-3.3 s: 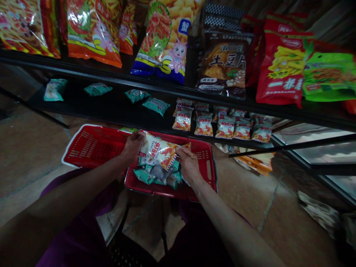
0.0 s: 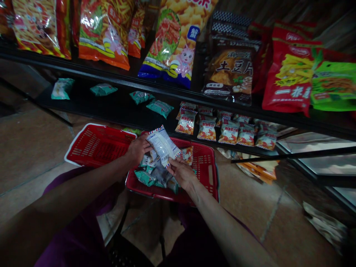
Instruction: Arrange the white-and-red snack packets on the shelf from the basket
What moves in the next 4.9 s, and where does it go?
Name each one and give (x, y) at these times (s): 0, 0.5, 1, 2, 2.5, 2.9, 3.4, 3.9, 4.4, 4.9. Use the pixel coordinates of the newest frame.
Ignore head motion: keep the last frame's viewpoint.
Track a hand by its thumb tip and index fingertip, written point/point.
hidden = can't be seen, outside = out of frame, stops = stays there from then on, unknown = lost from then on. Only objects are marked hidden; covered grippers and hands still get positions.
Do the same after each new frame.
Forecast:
white-and-red snack packet: (164, 146) (163, 147) (163, 145) (160, 149) (159, 152) (160, 152) (160, 153) (160, 153) (160, 155) (159, 158)
left hand: (147, 136)/(151, 135) (149, 134)/(150, 136) (152, 137)/(152, 136) (151, 135)/(151, 135) (150, 135)/(149, 137) (149, 135)/(148, 138) (149, 137)/(149, 140) (151, 136)/(149, 139) (151, 136)/(150, 140) (151, 139)/(149, 144)
right hand: (168, 158)/(172, 158) (168, 158)/(172, 159) (167, 157)/(172, 161) (166, 162)/(168, 161) (176, 152)/(175, 155) (177, 152)/(176, 155) (176, 153)/(176, 154) (177, 152)/(178, 154) (178, 152)/(179, 153) (177, 153)/(178, 151)

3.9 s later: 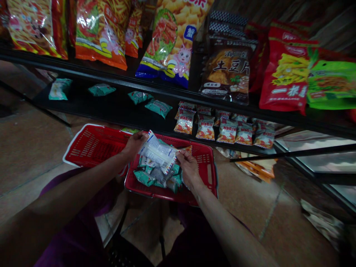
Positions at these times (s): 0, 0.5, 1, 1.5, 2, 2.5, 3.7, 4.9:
white-and-red snack packet: (159, 153) (159, 155) (158, 157) (157, 159) (160, 157) (164, 151) (162, 147) (165, 159)
left hand: (150, 136)/(147, 139) (149, 136)/(148, 140) (149, 138)/(147, 143) (149, 141)/(148, 147) (151, 143)/(149, 143) (153, 135)/(154, 140) (148, 133)/(147, 139) (167, 155)/(166, 152)
right hand: (176, 152)/(177, 153) (177, 152)/(177, 153) (176, 153)/(176, 150) (172, 159)/(163, 150) (163, 168)/(163, 149) (170, 156)/(168, 149) (167, 158)/(170, 146) (171, 151)/(169, 150)

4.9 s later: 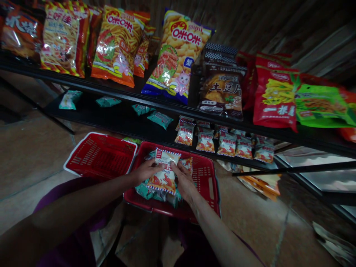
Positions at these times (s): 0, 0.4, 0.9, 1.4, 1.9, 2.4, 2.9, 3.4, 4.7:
white-and-red snack packet: (165, 171) (163, 172) (162, 172) (162, 174) (165, 175) (172, 173) (163, 160) (165, 157) (168, 146)
left hand: (168, 166)/(166, 163) (165, 164)/(165, 163) (162, 164)/(164, 163) (162, 165)/(162, 166) (162, 166)/(163, 167) (170, 169)/(168, 169) (161, 158)/(162, 157) (164, 157)/(164, 155) (166, 151)/(165, 146)
right hand: (171, 163)/(170, 161) (170, 163)/(169, 164) (169, 162)/(169, 165) (169, 163)/(168, 166) (174, 164)/(172, 166) (181, 164)/(177, 165) (172, 167)/(173, 162) (169, 164)/(171, 161) (171, 156)/(175, 153)

